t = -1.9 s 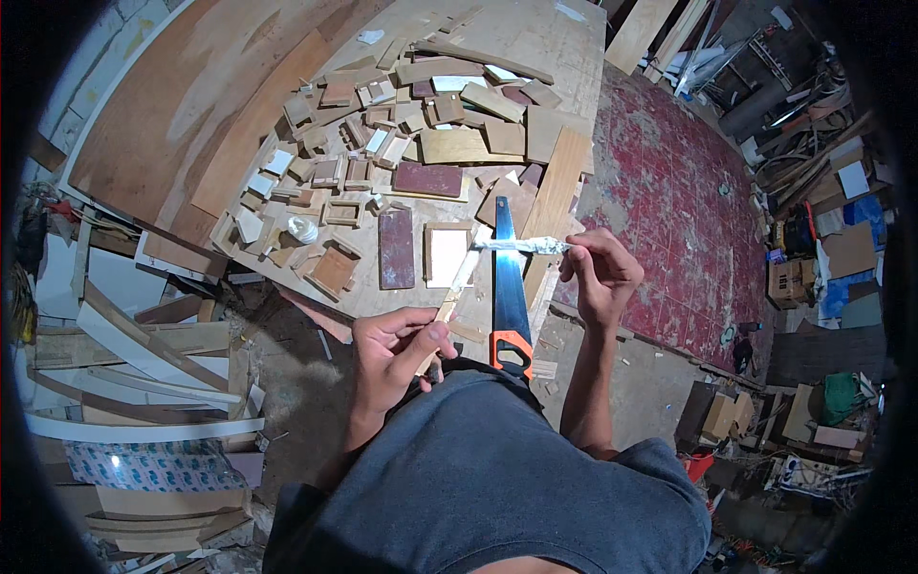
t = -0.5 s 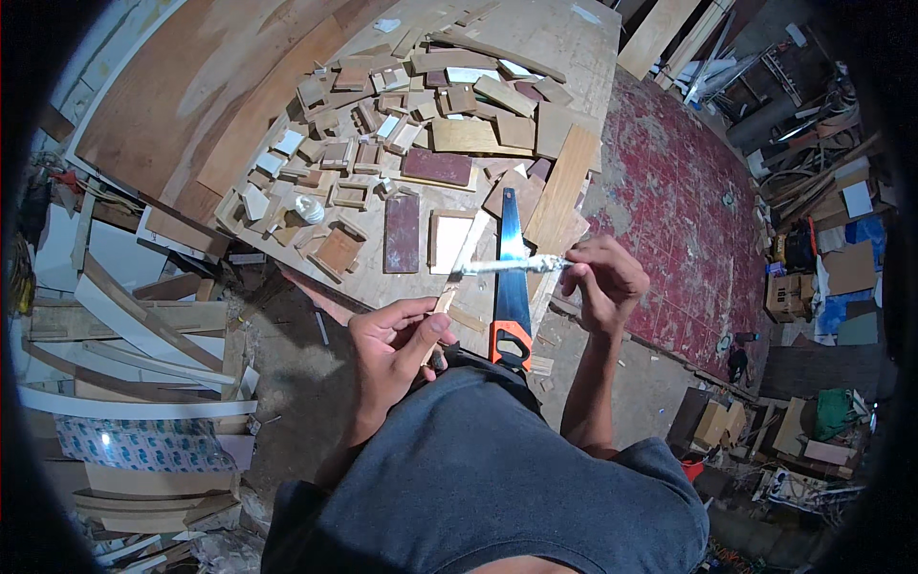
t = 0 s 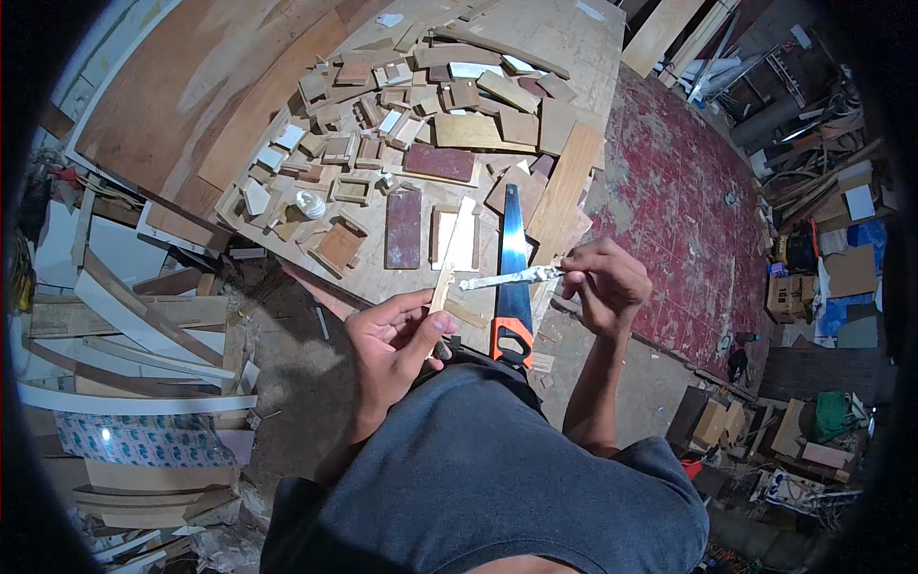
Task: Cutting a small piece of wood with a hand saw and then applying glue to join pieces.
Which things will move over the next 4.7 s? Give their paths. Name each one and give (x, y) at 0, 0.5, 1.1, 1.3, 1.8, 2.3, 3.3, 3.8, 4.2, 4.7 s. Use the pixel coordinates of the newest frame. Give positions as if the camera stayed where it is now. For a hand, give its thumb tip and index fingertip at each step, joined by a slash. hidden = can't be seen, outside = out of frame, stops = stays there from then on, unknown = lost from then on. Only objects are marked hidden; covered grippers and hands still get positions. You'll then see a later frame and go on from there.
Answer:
thin wooden strip: (449, 270) (458, 260) (468, 257) (468, 258) (497, 273) (473, 259) (426, 246) (383, 231) (401, 239) (427, 256)
glue-coated applicator stick: (515, 277) (505, 255) (490, 288) (477, 290) (499, 284) (514, 287) (473, 268) (434, 270) (451, 264) (472, 270)
left hand: (443, 315)/(442, 292) (449, 306)/(448, 287) (456, 306)/(459, 289) (456, 306)/(458, 289) (461, 310)/(465, 294) (453, 305)/(451, 276) (407, 294)/(405, 284) (364, 278)/(369, 268) (387, 288)/(389, 276) (412, 308)/(410, 293)
right hand: (567, 267)/(567, 261) (559, 252)/(551, 245) (542, 279)/(543, 267) (530, 282)/(533, 267) (554, 274)/(554, 258) (573, 296)/(573, 279) (532, 268)/(529, 282) (485, 276)/(489, 295) (505, 277)/(509, 285) (519, 284)/(529, 285)

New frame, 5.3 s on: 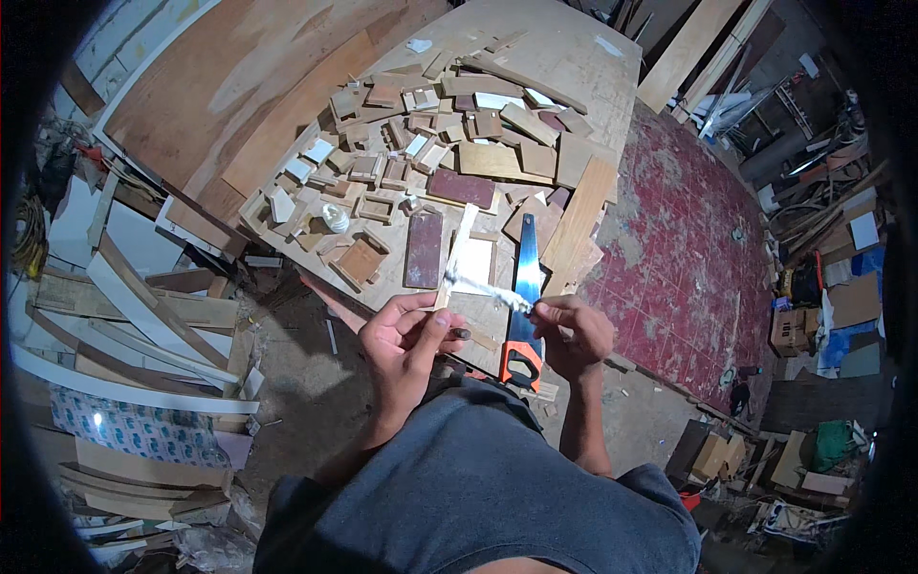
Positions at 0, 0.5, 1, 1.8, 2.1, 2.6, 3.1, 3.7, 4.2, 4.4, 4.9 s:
thin wooden strip: (453, 265) (453, 260) (460, 262) (462, 269) (458, 274) (437, 262) (443, 263) (449, 255) (470, 257) (484, 255) (492, 244)
glue-coated applicator stick: (492, 291) (492, 281) (500, 278) (509, 282) (514, 244) (493, 260) (477, 282) (479, 297) (483, 278) (465, 276) (472, 275)
left hand: (444, 312)/(439, 300) (441, 308)/(439, 296) (448, 309)/(445, 297) (451, 319)/(445, 306) (447, 322)/(442, 310) (424, 313)/(421, 304) (430, 313)/(430, 297) (436, 308)/(439, 301) (448, 313)/(449, 304) (460, 310)/(460, 301) (463, 296)/(464, 290)
right hand: (538, 311)/(542, 308) (537, 307)/(540, 305) (546, 300)/(549, 300) (560, 293)/(561, 292) (557, 265)/(561, 268) (542, 279)/(545, 277) (523, 303)/(524, 298) (522, 318)/(524, 317) (523, 308)/(529, 302) (508, 302)/(513, 296) (512, 303)/(517, 303)

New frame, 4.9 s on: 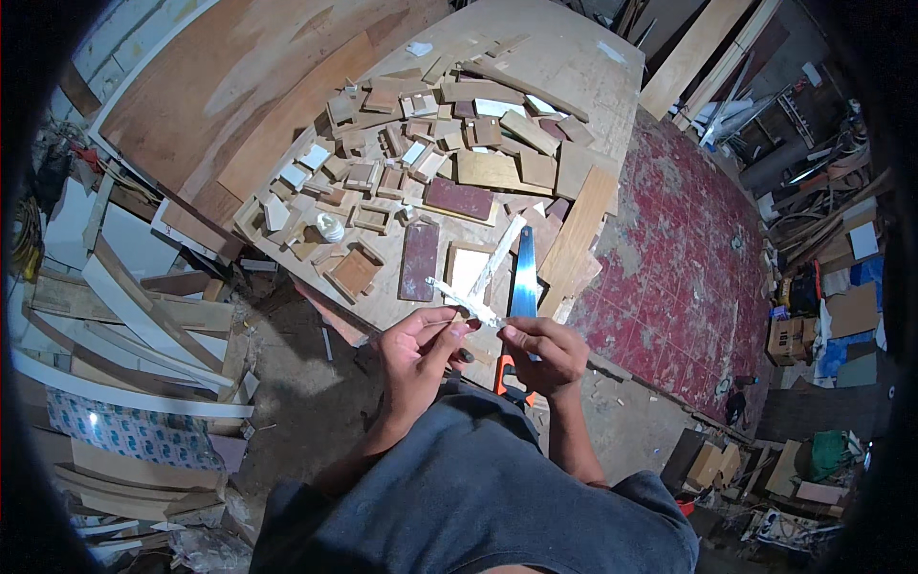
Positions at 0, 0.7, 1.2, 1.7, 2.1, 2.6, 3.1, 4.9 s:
thin wooden strip: (488, 270) (487, 263) (484, 261) (461, 263) (376, 253) (267, 307) (265, 316) (394, 246)
glue-coated applicator stick: (466, 301) (460, 308) (508, 300) (489, 306) (434, 278) (333, 219) hidden (436, 297)
left hand: (456, 324)/(457, 316) (457, 318)/(458, 314) (459, 313)/(460, 305) (437, 317)/(438, 307) (357, 303)/(363, 299) (263, 337)/(269, 335) (261, 345)/(265, 342) (362, 317)/(361, 305)
right hand: (507, 330)/(512, 331) (506, 324)/(512, 329) (552, 315)/(551, 309) (534, 317)/(537, 312) (473, 285)/(475, 282) (347, 215)/(350, 214) (340, 228)/(348, 225) (490, 293)/(484, 300)

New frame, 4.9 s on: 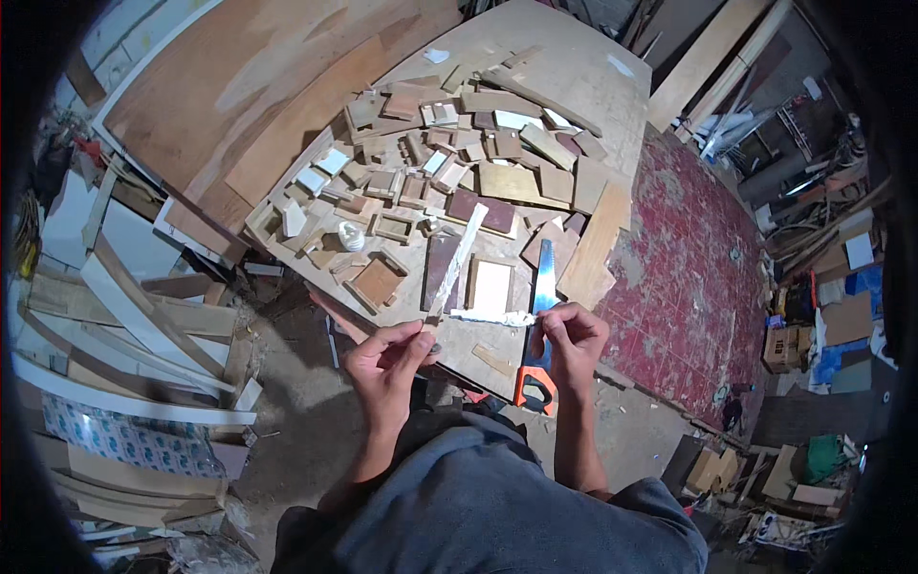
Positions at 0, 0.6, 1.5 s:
thin wooden strip: (456, 265) (514, 289) (524, 274)
glue-coated applicator stick: (495, 317) (539, 329) (556, 327)
left hand: (423, 336)/(419, 324) (483, 361)/(470, 344) (495, 355)/(470, 325)
right hand: (549, 315)/(541, 320) (595, 329)/(586, 337) (613, 320)/(598, 332)

